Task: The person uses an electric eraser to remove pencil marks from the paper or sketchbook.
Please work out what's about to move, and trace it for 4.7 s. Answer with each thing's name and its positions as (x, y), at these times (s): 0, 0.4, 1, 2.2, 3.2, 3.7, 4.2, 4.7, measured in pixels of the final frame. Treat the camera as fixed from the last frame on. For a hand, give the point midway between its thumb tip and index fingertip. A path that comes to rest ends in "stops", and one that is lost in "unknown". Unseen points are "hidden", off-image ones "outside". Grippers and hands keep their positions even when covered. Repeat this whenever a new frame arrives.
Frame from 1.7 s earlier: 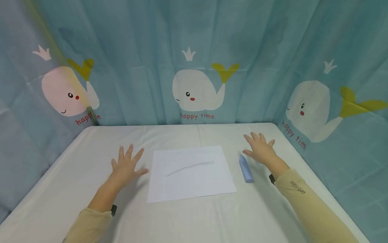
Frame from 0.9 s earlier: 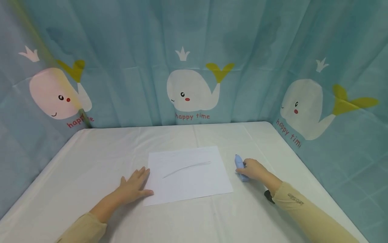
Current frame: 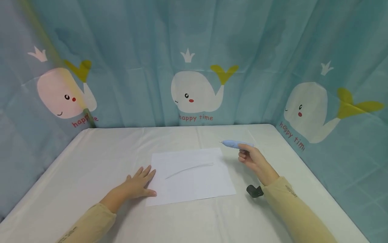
light blue electric eraser: (236, 145) (233, 150) (229, 151) (227, 153) stops
right hand: (238, 147) (235, 146) (221, 150) (216, 160) stops

